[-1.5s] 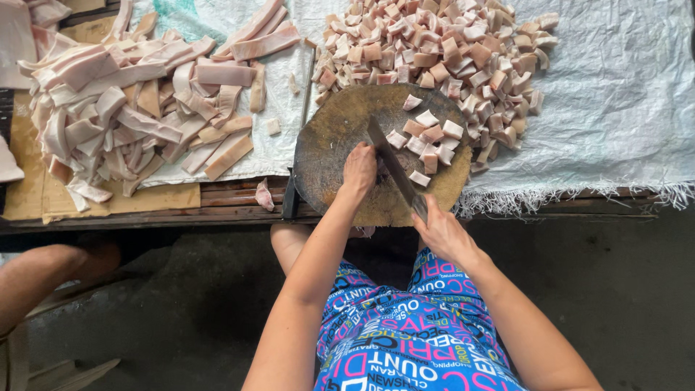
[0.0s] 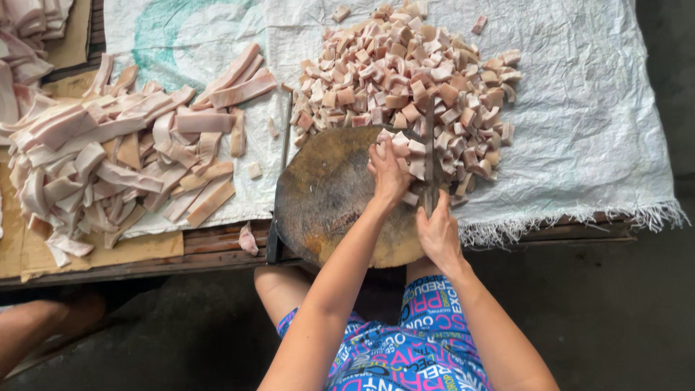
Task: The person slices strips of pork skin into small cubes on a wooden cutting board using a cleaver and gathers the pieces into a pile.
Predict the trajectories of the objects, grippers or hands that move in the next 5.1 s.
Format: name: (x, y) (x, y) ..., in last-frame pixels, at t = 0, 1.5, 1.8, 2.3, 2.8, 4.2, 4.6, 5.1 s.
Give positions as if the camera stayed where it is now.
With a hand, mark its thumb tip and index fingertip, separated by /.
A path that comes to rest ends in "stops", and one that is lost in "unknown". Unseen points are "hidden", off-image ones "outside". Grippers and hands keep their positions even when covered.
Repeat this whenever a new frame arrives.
steel cleaver: (430, 157) (374, 191) (385, 196) (403, 204) (360, 187) (356, 161) (359, 173) (362, 181)
bundle of long pork skin strips: (239, 81) (239, 81) (239, 81) (239, 81) (239, 81) (323, 174) (323, 192) (323, 192)
bunch of short pink pork skin strips: (204, 122) (204, 122) (204, 122) (204, 122) (204, 122) (204, 122) (204, 124) (222, 133)
left hand: (407, 178)/(386, 137) (345, 135)/(326, 122) (354, 152)/(330, 135) (356, 147)/(330, 133) (336, 142)/(329, 134) (358, 184)/(314, 156) (240, 149)/(215, 118) (222, 138)/(219, 124)
right hand: (421, 209)/(440, 189) (393, 232)/(402, 205) (404, 251)/(392, 246) (409, 210)/(435, 160) (377, 222)/(387, 208) (374, 203)/(388, 189) (378, 217)/(391, 201) (380, 225)/(395, 209)

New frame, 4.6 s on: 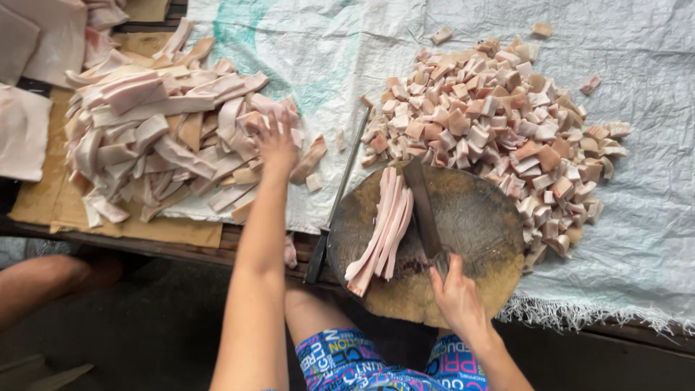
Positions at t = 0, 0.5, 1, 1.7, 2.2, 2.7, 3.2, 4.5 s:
steel cleaver: (425, 215) (423, 223) (424, 204) (426, 203) (427, 201) (426, 206) (429, 200) (487, 242)
bunch of short pink pork skin strips: (276, 115) (284, 124) (304, 155) (363, 217) stops
bunch of tan and pink pork skin strips: (239, 195) (239, 195) (239, 195) (239, 195) (239, 195) (261, 184) (308, 183) (377, 184)
short tan pork skin strip: (308, 160) (308, 160) (314, 156) (320, 153) (319, 162) (288, 165) hidden hidden
small pale pork skin piece: hidden hidden hidden hidden hidden hidden (246, 190) (282, 176)
left hand: (296, 144)/(284, 108) (280, 126)/(280, 110) (311, 150)/(290, 118) (315, 175)/(311, 140) (307, 168)/(303, 158) (274, 186)/(274, 149) (312, 186)/(288, 138) (292, 181)/(284, 184)
right hand: (434, 269)/(450, 255) (432, 277)/(450, 264) (432, 256)/(448, 244) (434, 257)/(451, 248) (435, 256)/(453, 245) (435, 259)/(453, 250) (436, 250)/(457, 237) (486, 293)/(505, 278)

